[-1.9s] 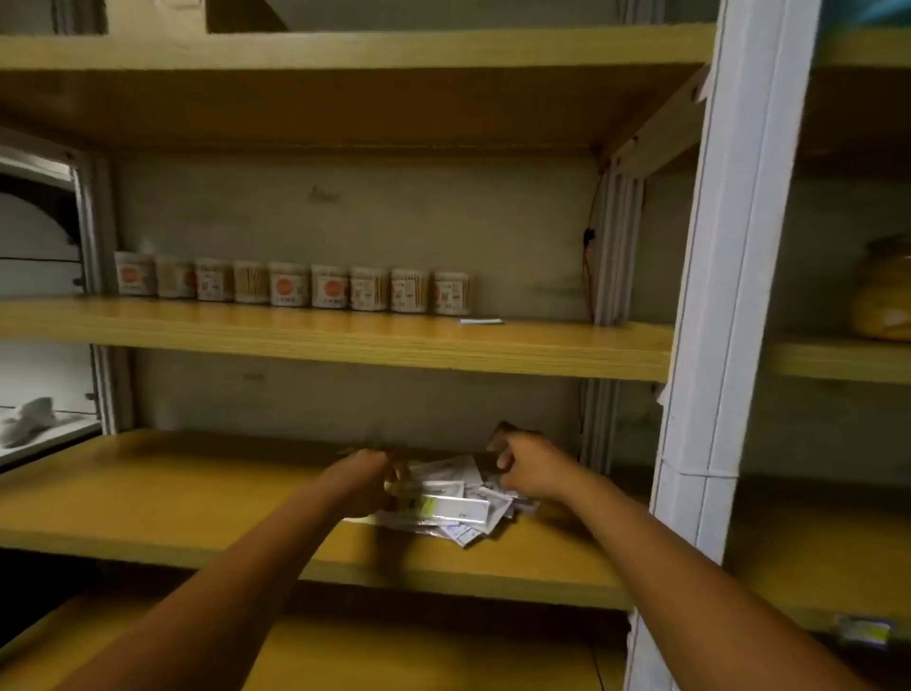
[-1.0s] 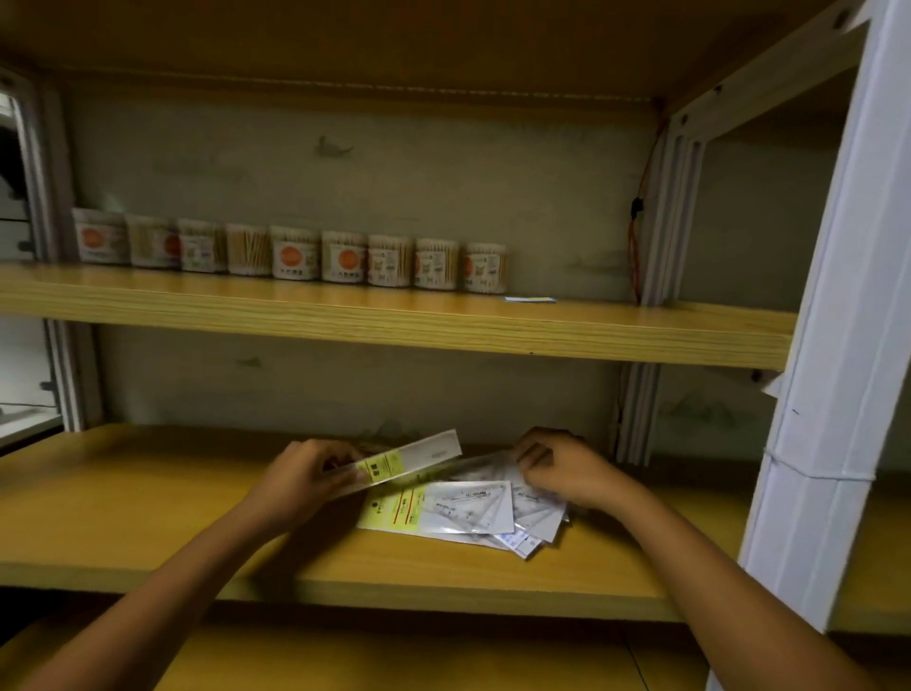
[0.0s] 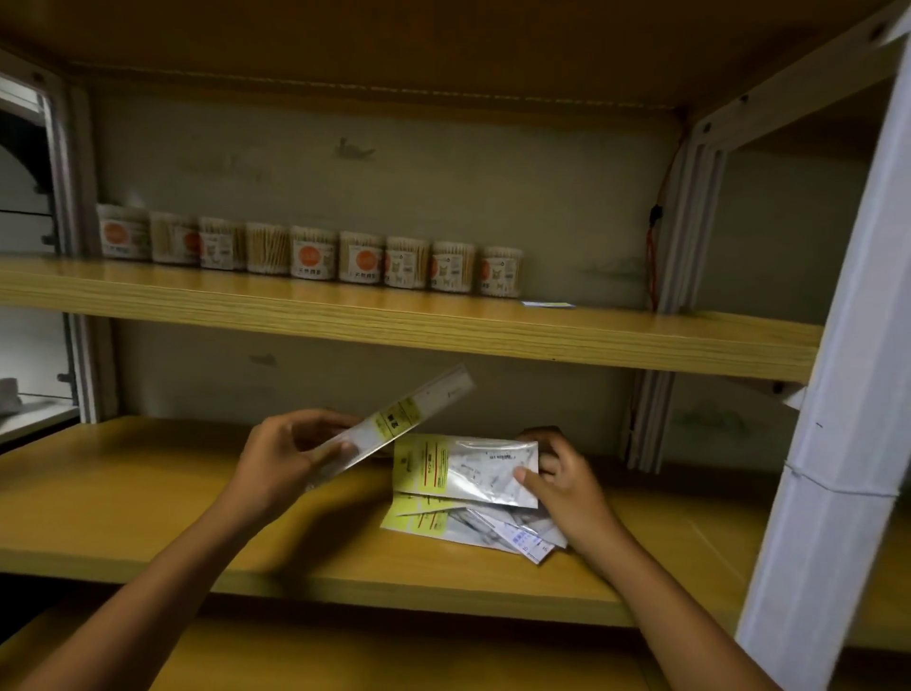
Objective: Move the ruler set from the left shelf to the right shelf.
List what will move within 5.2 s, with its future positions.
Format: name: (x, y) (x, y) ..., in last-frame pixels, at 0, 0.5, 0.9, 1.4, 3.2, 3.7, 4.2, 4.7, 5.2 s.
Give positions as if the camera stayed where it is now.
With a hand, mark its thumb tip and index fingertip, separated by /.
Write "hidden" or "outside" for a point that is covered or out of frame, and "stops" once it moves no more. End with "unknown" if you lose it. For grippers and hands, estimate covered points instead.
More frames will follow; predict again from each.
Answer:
clear ruler with yellow-green label: (390, 425) (516, 457) outside outside hidden (763, 504) stops
set square pack with yellow-green header: (465, 470) (570, 500) (904, 606) outside (906, 518) outside outside outside outside
left hand: (353, 447)/(360, 425) (448, 500)/(483, 446) (896, 664)/(887, 592) outside (757, 482)/(751, 475) (903, 507)/(894, 483) outside outside outside
right hand: (514, 468)/(519, 438) (671, 518)/(671, 479) outside outside outside outside outside outside outside

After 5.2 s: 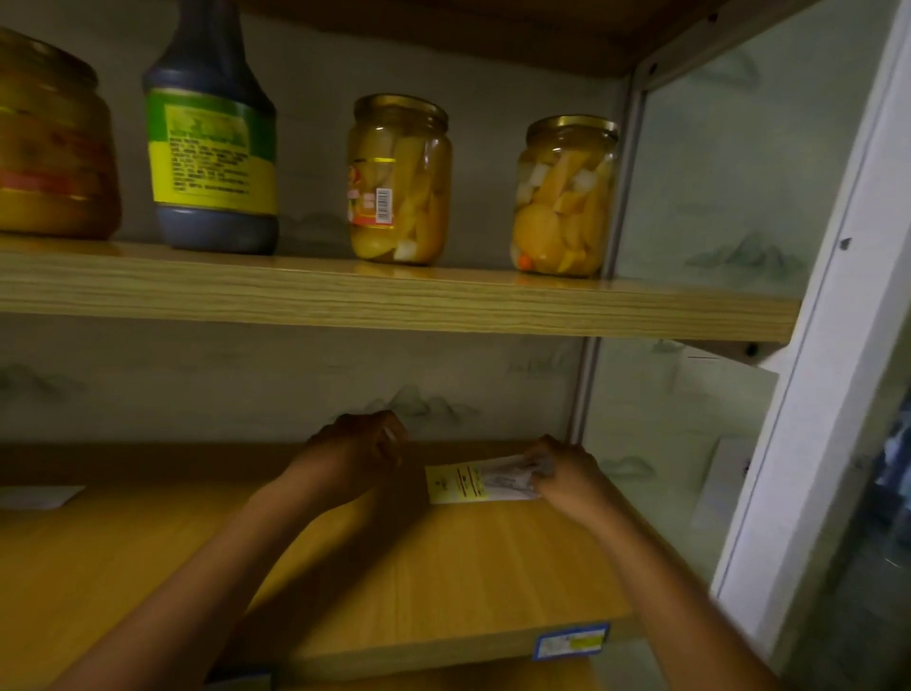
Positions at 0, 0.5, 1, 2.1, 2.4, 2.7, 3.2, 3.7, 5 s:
left hand: (395, 454)/(405, 439) (361, 476)/(373, 466) (169, 683)/(188, 619) unknown
right hand: (528, 474)/(525, 461) (511, 468)/(502, 446) (374, 623)/(338, 571) unknown

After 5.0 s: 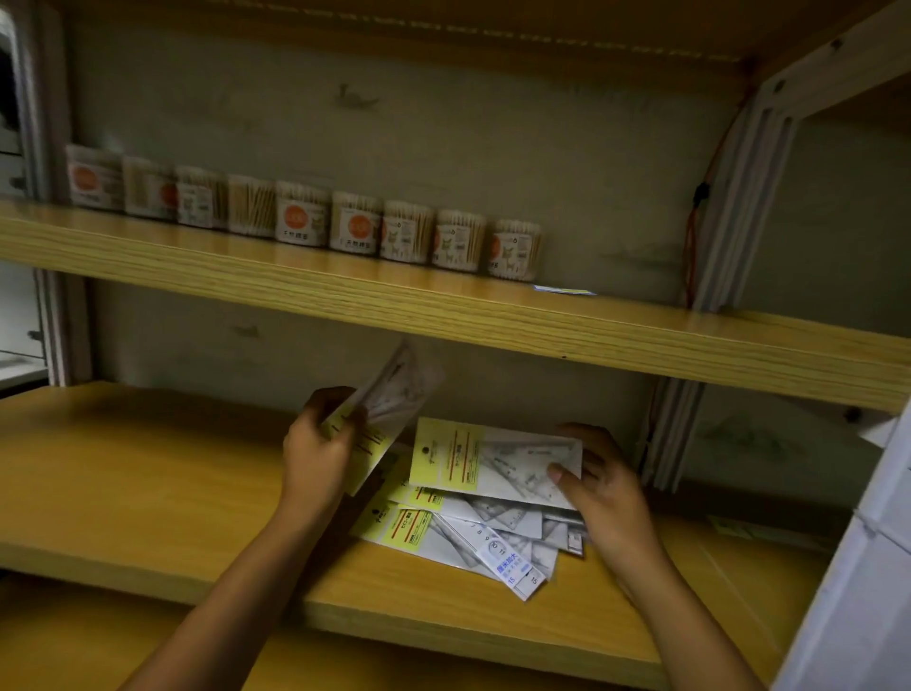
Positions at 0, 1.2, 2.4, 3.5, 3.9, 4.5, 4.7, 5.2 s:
set square pack with yellow-green header: (377, 410) outside outside hidden hidden hidden hidden hidden
set square pack with yellow-green header: (495, 464) outside outside outside outside outside outside outside
left hand: (359, 411)/(357, 391) (850, 571)/(852, 559) outside outside outside outside outside outside
right hand: (548, 470)/(557, 436) outside outside outside outside outside outside outside

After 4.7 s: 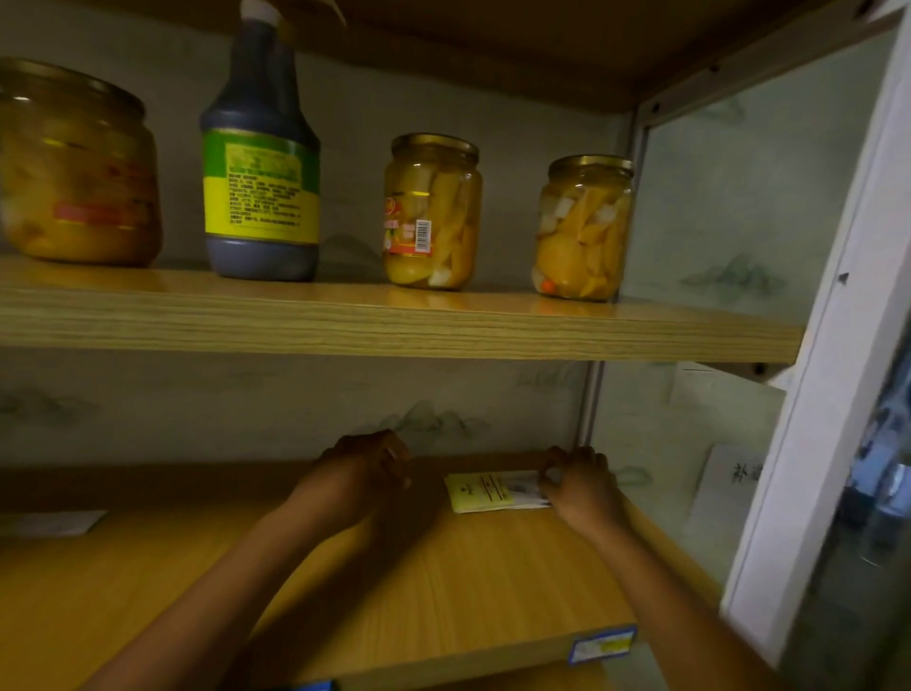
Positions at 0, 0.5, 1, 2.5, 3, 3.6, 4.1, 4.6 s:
set square pack with yellow-green header: (508, 490) (537, 485) stops
left hand: (398, 477)/(407, 457) (327, 505)/(339, 490) outside unknown
right hand: (546, 477)/(552, 466) (444, 494)/(433, 463) outside/(167, 654) outside outside outside outside outside

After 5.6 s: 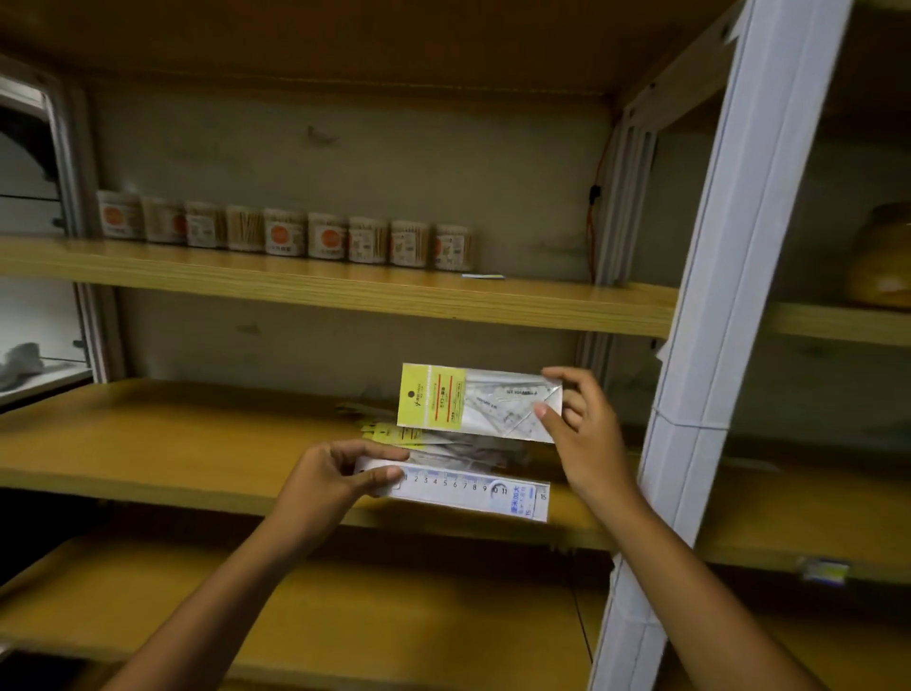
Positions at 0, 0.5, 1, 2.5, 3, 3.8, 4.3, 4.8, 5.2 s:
set square pack with yellow-green header: (480, 403) (587, 423) (871, 461) outside outside outside outside outside outside
white ruler with blue print: (453, 489) (540, 548) (841, 590) outside outside outside stops
left hand: (397, 472)/(404, 456) (475, 527)/(482, 508) (759, 559)/(758, 542) (882, 466)/(867, 462) (878, 466)/(874, 472) outside outside outside outside
right hand: (539, 404)/(544, 374) (665, 436)/(678, 399) outside outside outside outside outside outside outside

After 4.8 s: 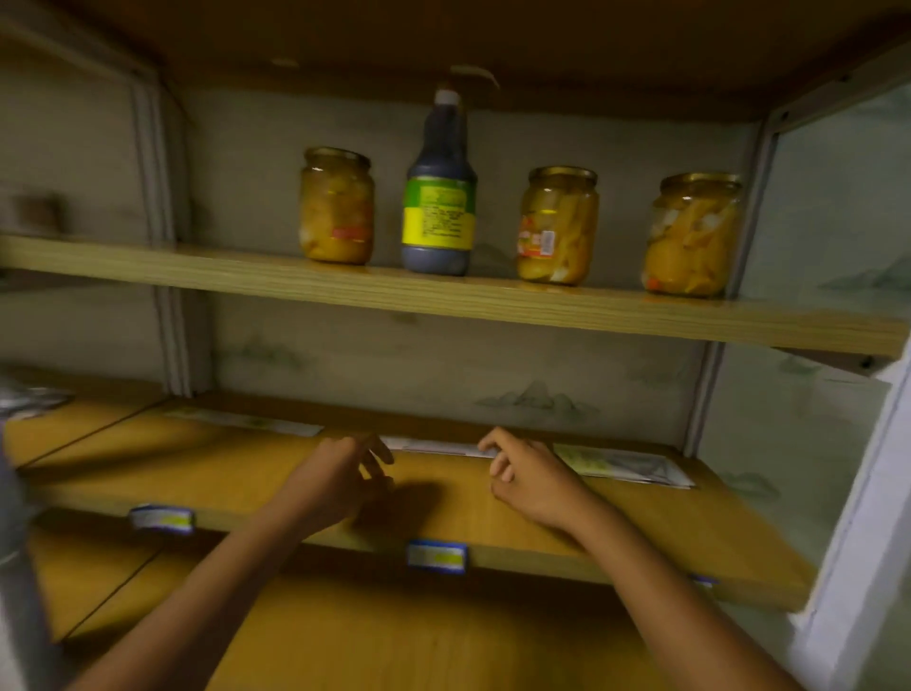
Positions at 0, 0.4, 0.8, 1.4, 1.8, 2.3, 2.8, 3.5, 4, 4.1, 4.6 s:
clear ruler with yellow-green label: hidden hidden hidden hidden hidden hidden outside outside (22, 334) (24, 333) (15, 333)
left hand: (377, 485)/(391, 464) outside outside outside outside outside outside outside outside outside outside
right hand: (493, 481)/(477, 452) (170, 558)/(166, 515) outside outside outside outside/(3, 371) outside/(1, 386) (8, 372)/(13, 363) (45, 347)/(49, 339) stops

